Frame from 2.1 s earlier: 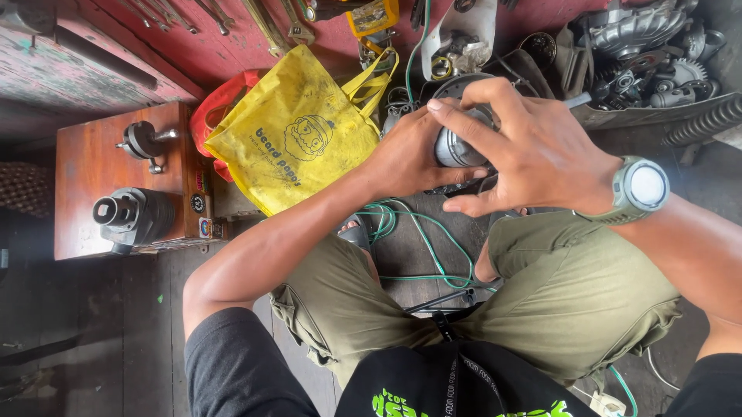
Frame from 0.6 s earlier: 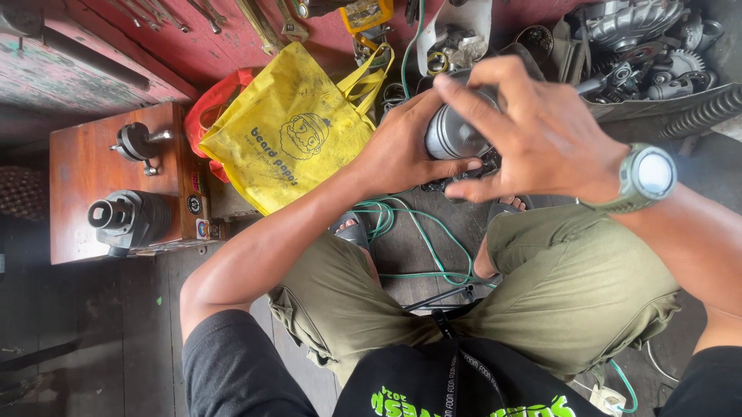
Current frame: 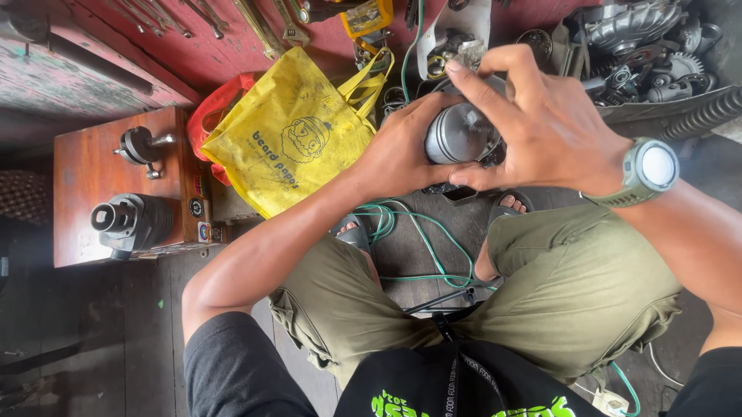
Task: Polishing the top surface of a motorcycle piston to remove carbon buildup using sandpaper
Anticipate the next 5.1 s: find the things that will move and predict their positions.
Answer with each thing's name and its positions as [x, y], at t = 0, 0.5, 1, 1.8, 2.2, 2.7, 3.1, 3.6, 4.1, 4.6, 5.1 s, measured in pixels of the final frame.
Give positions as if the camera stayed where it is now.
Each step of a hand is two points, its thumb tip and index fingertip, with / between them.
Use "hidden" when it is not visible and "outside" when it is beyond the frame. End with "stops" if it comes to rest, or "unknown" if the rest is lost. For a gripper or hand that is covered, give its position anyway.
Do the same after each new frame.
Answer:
gray-handled tool with sandpaper tip: [534, 100] [533, 101] [534, 106] [534, 103] [526, 114] [533, 105] [524, 115] [527, 110] [533, 105] stops
right hand: [453, 179]/[453, 63] [451, 179]/[452, 65] [451, 190]/[451, 75] [452, 187]/[446, 68] [445, 199]/[438, 87] [449, 185]/[445, 69] [444, 203]/[437, 87] [447, 193]/[441, 78] [448, 186]/[448, 67] stops

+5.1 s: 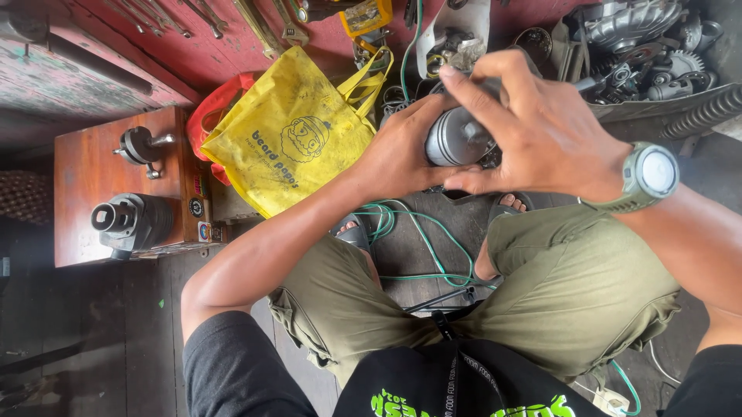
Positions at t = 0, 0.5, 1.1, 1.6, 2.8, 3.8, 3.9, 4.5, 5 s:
gray-handled tool with sandpaper tip: [532, 105] [523, 119] [533, 105] [533, 109] [530, 112] [526, 116] [533, 107] [524, 119] [532, 109]
right hand: [449, 186]/[447, 68] [443, 202]/[435, 89] [447, 183]/[448, 65] [449, 188]/[447, 71] [450, 191]/[445, 75] [448, 197]/[438, 85] [449, 184]/[448, 69] [445, 201]/[436, 92] [449, 184]/[445, 72]

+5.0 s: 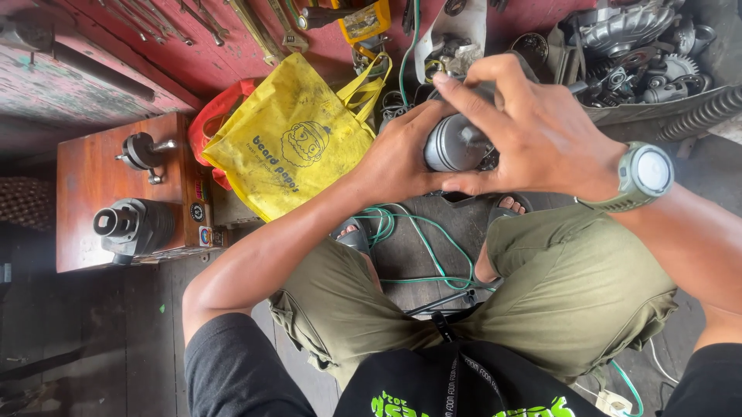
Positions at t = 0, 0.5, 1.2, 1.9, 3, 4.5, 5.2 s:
gray-handled tool with sandpaper tip: [527, 110] [524, 115] [527, 110] [520, 121] [519, 126] [527, 112] [522, 119]
right hand: [447, 185]/[442, 76] [446, 192]/[438, 84] [445, 187]/[440, 76] [443, 202]/[433, 96] [439, 208]/[430, 103] [447, 190]/[442, 75] [443, 200]/[433, 91]

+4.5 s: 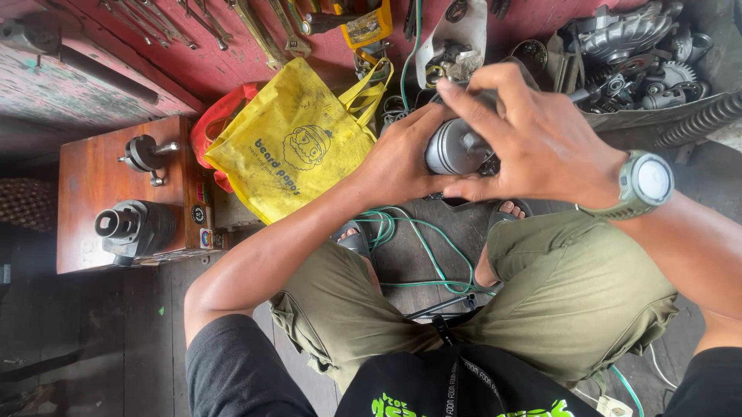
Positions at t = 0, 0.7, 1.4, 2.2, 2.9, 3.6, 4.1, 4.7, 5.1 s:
gray-handled tool with sandpaper tip: [527, 117] [523, 124] [517, 132] [527, 115] [526, 115] [513, 130] [513, 131] [528, 110] [525, 113]
right hand: [448, 193]/[444, 81] [444, 204]/[435, 96] [441, 219]/[429, 110] [446, 189]/[444, 78] [447, 190]/[441, 82] [440, 217]/[427, 112] [438, 218]/[425, 113] [449, 185]/[448, 72] [446, 188]/[442, 78]

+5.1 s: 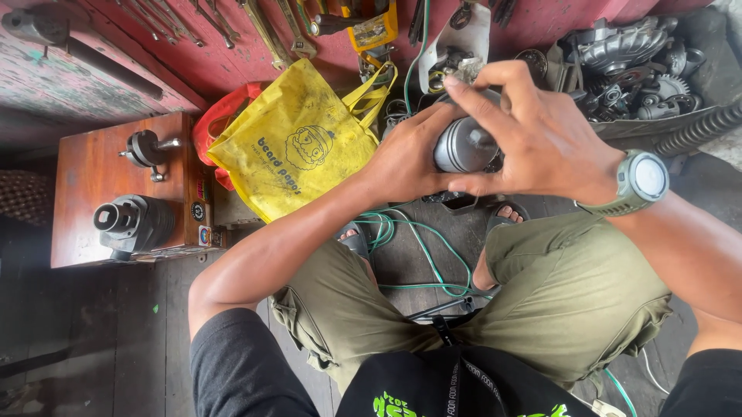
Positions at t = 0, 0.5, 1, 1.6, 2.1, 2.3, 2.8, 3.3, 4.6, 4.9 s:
silver motorcycle piston: [465, 146] [456, 141] [452, 139] [451, 129] [450, 123] [448, 123] stops
gray-handled tool with sandpaper tip: [531, 115] [519, 110] [510, 120] [523, 104] [526, 103] [516, 100] [526, 88] stops
left hand: [468, 182]/[471, 111] [470, 177]/[466, 105] [473, 173]/[460, 103] [476, 162]/[463, 96] [475, 156]/[458, 93] stops
right hand: [451, 187]/[451, 79] [444, 184]/[445, 71] [440, 201]/[432, 86] [476, 133]/[452, 59] [486, 132]/[461, 58] [486, 127]/[456, 78] [488, 110]/[475, 88] [482, 118]/[464, 107] [478, 121]/[460, 114] [478, 122]/[459, 117]

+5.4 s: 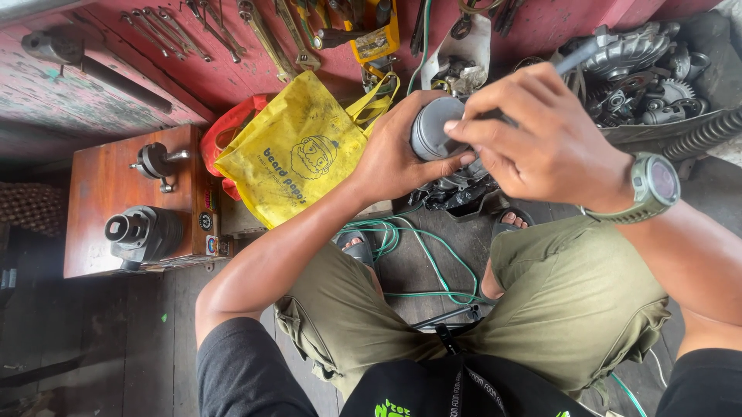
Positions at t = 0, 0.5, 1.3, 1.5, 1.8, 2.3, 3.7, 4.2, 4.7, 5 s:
silver motorcycle piston: [441, 129] [442, 129] [440, 129] [441, 131] [440, 128] [438, 127] [462, 107] stops
gray-handled tool with sandpaper tip: [523, 94] [524, 84] [524, 88] [529, 87] [534, 79] [534, 84] [553, 77] [555, 69] [557, 60] [554, 70]
left hand: [471, 161]/[450, 100] [472, 160]/[450, 102] [471, 161]/[449, 101] [470, 162]/[449, 102] [471, 158]/[448, 98] [471, 158]/[447, 100] [484, 137]/[474, 80] [490, 137]/[471, 77] stops
right hand: [473, 131]/[453, 127] [485, 112]/[468, 108] [479, 120]/[461, 119] [484, 121]/[463, 117] [488, 106]/[471, 104] [489, 112]/[467, 109] [505, 112]/[482, 110] [505, 102]/[489, 96] [517, 82]/[500, 78] [509, 101]/[492, 95]

